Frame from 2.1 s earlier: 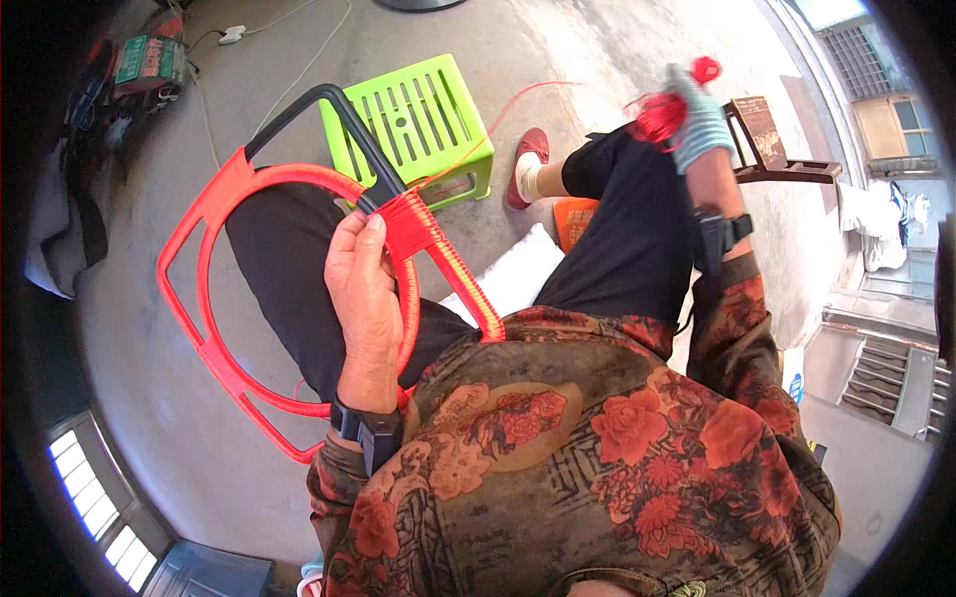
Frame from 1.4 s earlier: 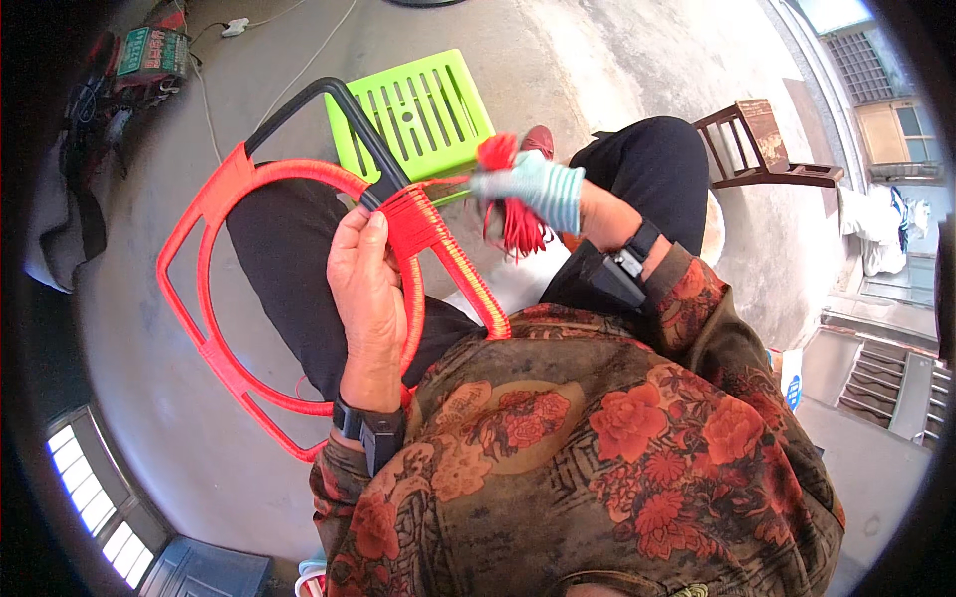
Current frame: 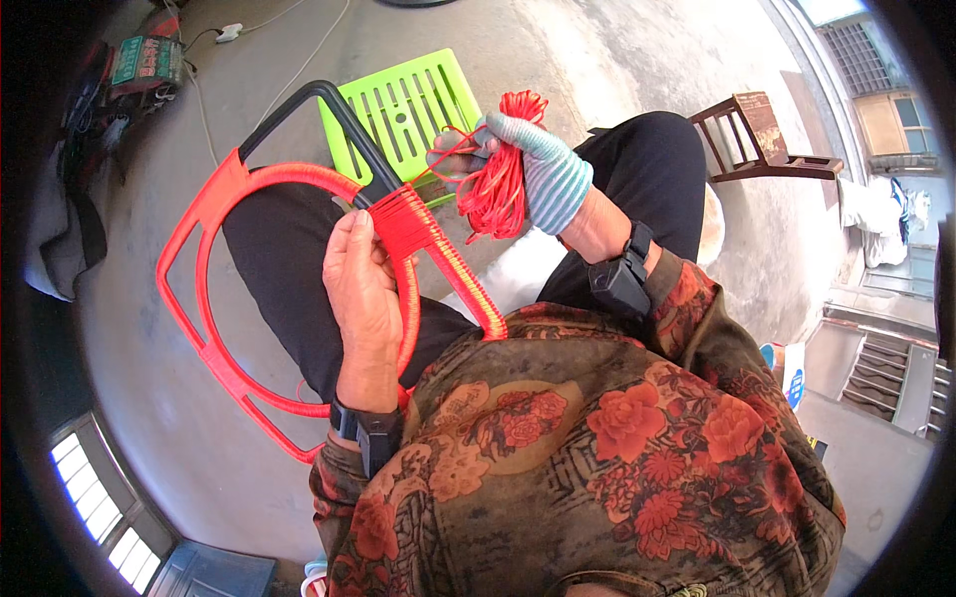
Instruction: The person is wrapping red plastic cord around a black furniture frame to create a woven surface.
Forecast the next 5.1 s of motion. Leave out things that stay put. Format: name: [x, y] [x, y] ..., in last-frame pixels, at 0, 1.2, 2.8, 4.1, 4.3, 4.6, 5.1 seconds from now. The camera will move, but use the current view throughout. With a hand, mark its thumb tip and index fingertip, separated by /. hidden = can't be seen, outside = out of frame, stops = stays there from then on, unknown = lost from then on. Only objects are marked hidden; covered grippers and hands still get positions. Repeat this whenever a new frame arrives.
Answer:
right hand: [496, 117]/[496, 149] [491, 127]/[500, 155] stops

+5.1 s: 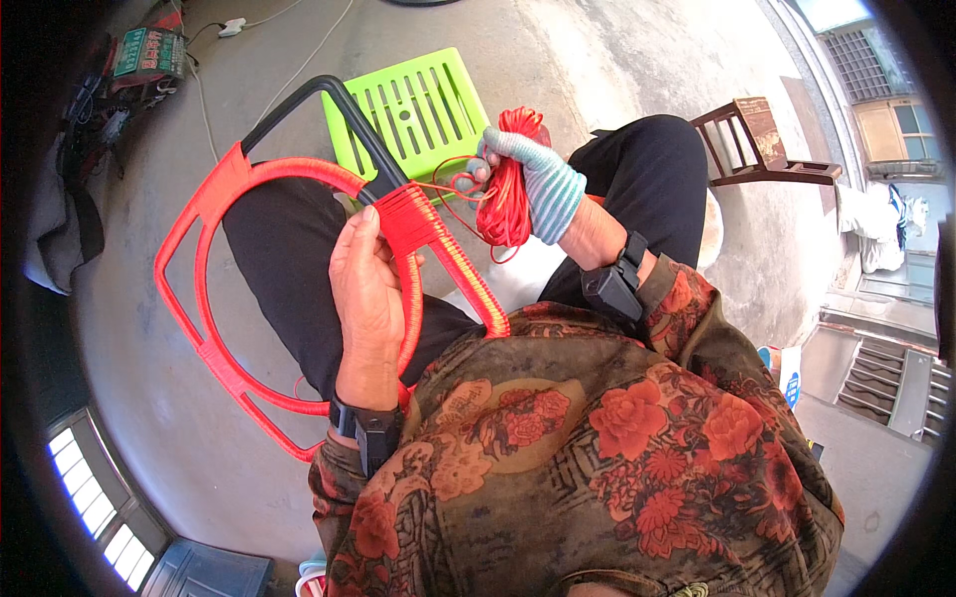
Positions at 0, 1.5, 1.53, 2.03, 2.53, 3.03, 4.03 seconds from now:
bundle of red plastic cord: [509, 181] [509, 179] [509, 179] [509, 179] [510, 180] [509, 153] [478, 194]
right hand: [495, 131]/[501, 159] [497, 131]/[501, 157] [497, 131]/[501, 157] [493, 134]/[498, 158] [498, 129]/[502, 155] [496, 89]/[502, 119] [419, 189]/[433, 198]

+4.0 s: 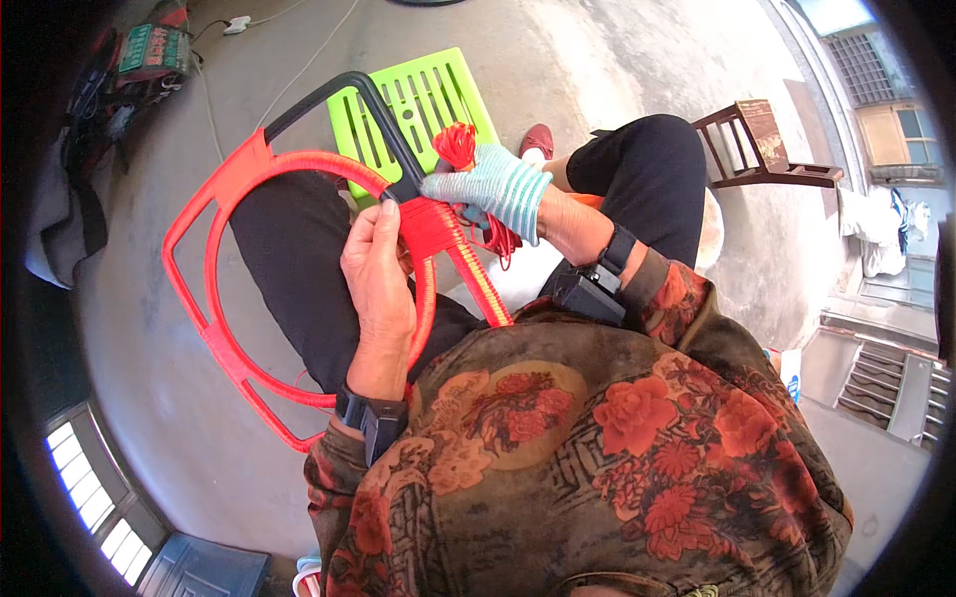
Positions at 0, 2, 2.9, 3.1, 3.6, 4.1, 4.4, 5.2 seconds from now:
bundle of red plastic cord: [480, 191] [340, 205] [340, 202] [345, 200] [689, 126] [477, 204] [503, 175] [505, 214]
left hand: [382, 206]/[398, 209] [380, 221]/[385, 196] [359, 206]/[379, 185] [366, 203]/[387, 183] [375, 199]/[382, 193] [388, 207]/[389, 199] [385, 205]/[388, 198] [414, 199]/[419, 199]
right hand: [422, 185]/[436, 195] [427, 166]/[428, 145] [454, 143]/[442, 142] [426, 183]/[421, 181] [693, 79]/[681, 81] [433, 172]/[431, 188] [454, 136]/[452, 158] [448, 164]/[466, 209]

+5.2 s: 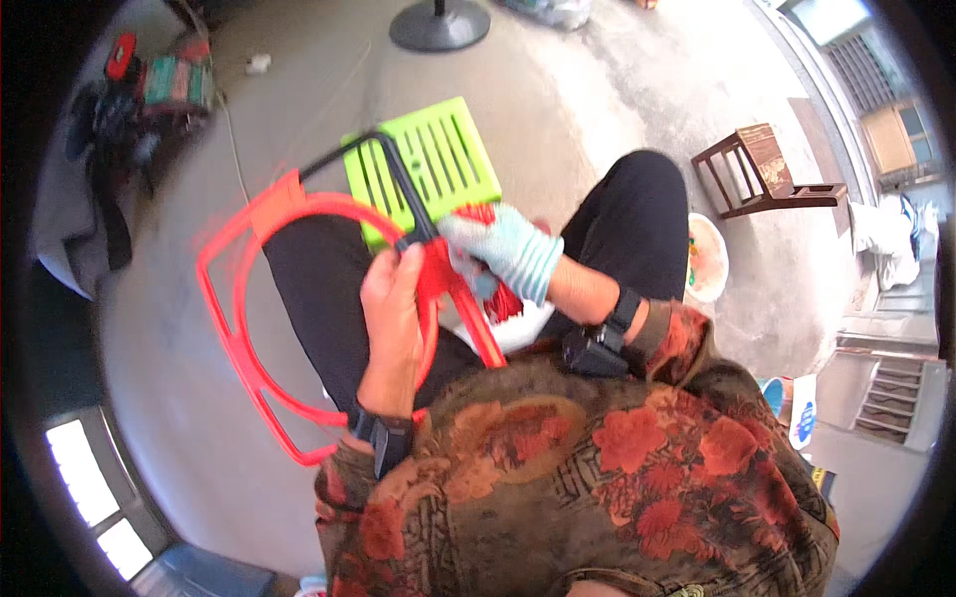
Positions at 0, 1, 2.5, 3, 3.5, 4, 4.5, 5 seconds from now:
black frame partly wrapped in red cord: [338, 296] [337, 278] [327, 299] [327, 306] [332, 312] [339, 267] stops
bundle of red plastic cord: [490, 266] [684, 263] [620, 264] [615, 273] [608, 277] [561, 282] [469, 256] [407, 268]
left hand: [415, 253]/[420, 253] [386, 243]/[406, 242] [345, 256]/[372, 250] [352, 261]/[385, 244] [332, 269]/[362, 264] [374, 248]/[394, 239] [384, 250]/[391, 238] [359, 241]/[366, 240]
right hand: [439, 224]/[457, 261] [698, 208]/[684, 203] [604, 245]/[587, 231] [595, 263]/[583, 243] [589, 268]/[576, 247] [545, 267]/[526, 259] [440, 250]/[439, 198] [441, 195]/[455, 148]

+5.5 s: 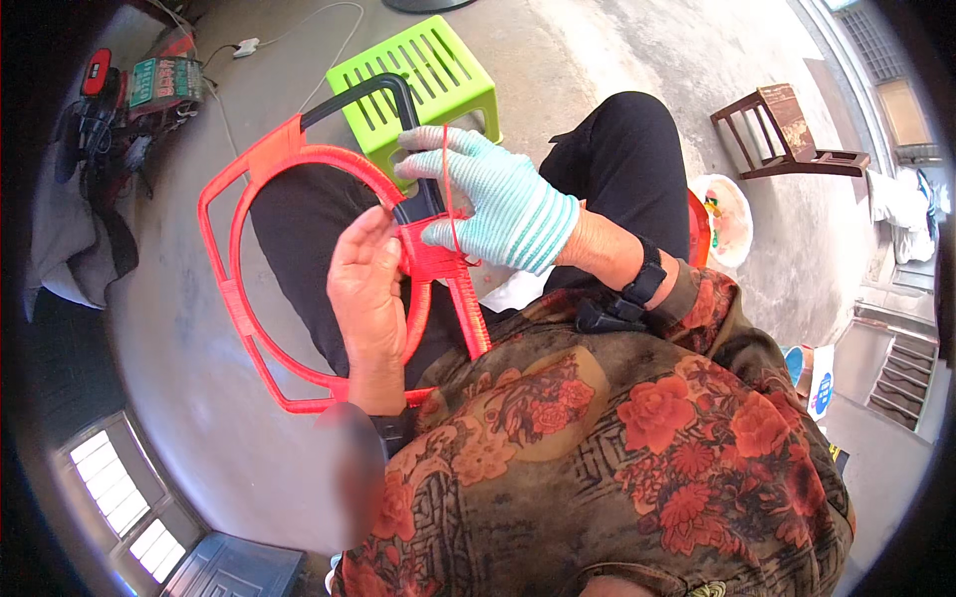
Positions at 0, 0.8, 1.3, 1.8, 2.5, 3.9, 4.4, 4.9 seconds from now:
bundle of red plastic cord: [441, 251] [593, 153] [603, 149] [533, 230] [660, 125] [440, 131] [342, 214] [661, 107]
left hand: [390, 242]/[372, 212] [374, 222]/[385, 213] [369, 221]/[377, 211] [365, 224]/[365, 196] [365, 217]/[366, 195] [331, 219]/[350, 192] [376, 223]/[377, 205] [365, 215]/[374, 193]
right hand: [433, 232]/[409, 166] [632, 123]/[618, 115] [603, 107]/[578, 107] [509, 240]/[529, 254] [630, 104]/[632, 110] [411, 169]/[386, 153] [423, 203]/[415, 186] [695, 94]/[673, 77]

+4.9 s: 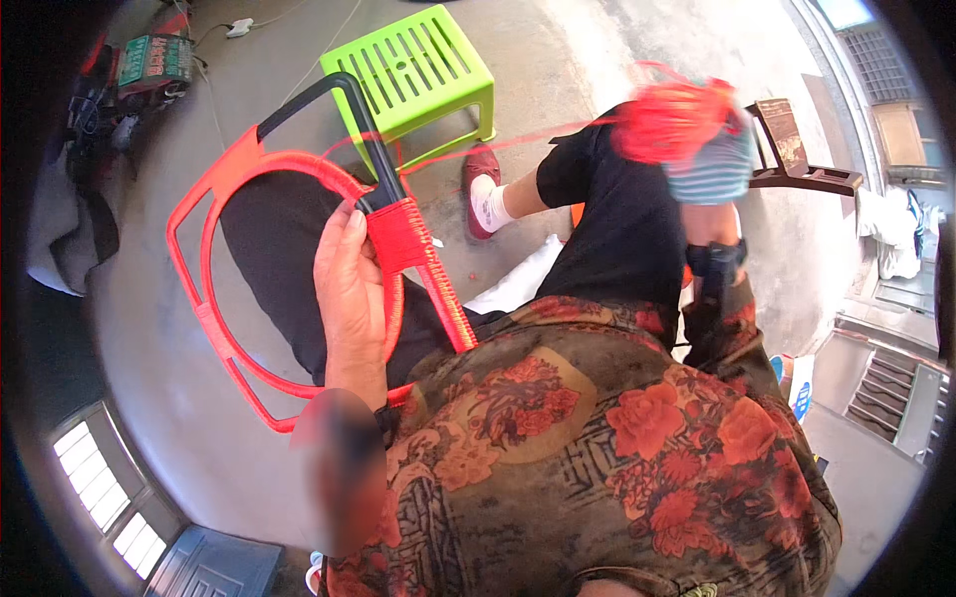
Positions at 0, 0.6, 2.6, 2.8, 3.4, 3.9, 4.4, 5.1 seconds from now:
bundle of red plastic cord: [672, 122] [486, 206] [597, 152] [650, 125] [500, 208] [517, 176] [395, 146] [336, 189]
left hand: [358, 214]/[368, 191] [374, 217]/[378, 202] [356, 217]/[369, 214] [352, 215]/[367, 212] [348, 222]/[363, 207] [383, 211]/[414, 201] [330, 210]/[348, 182] [379, 225]/[375, 198]
right hand: [708, 114]/[687, 94] [439, 189]/[442, 210] [600, 131]/[597, 129] [665, 106]/[656, 108] [450, 179]/[446, 190] [501, 121]/[506, 150] [399, 184]/[363, 164] [413, 220]/[405, 206]

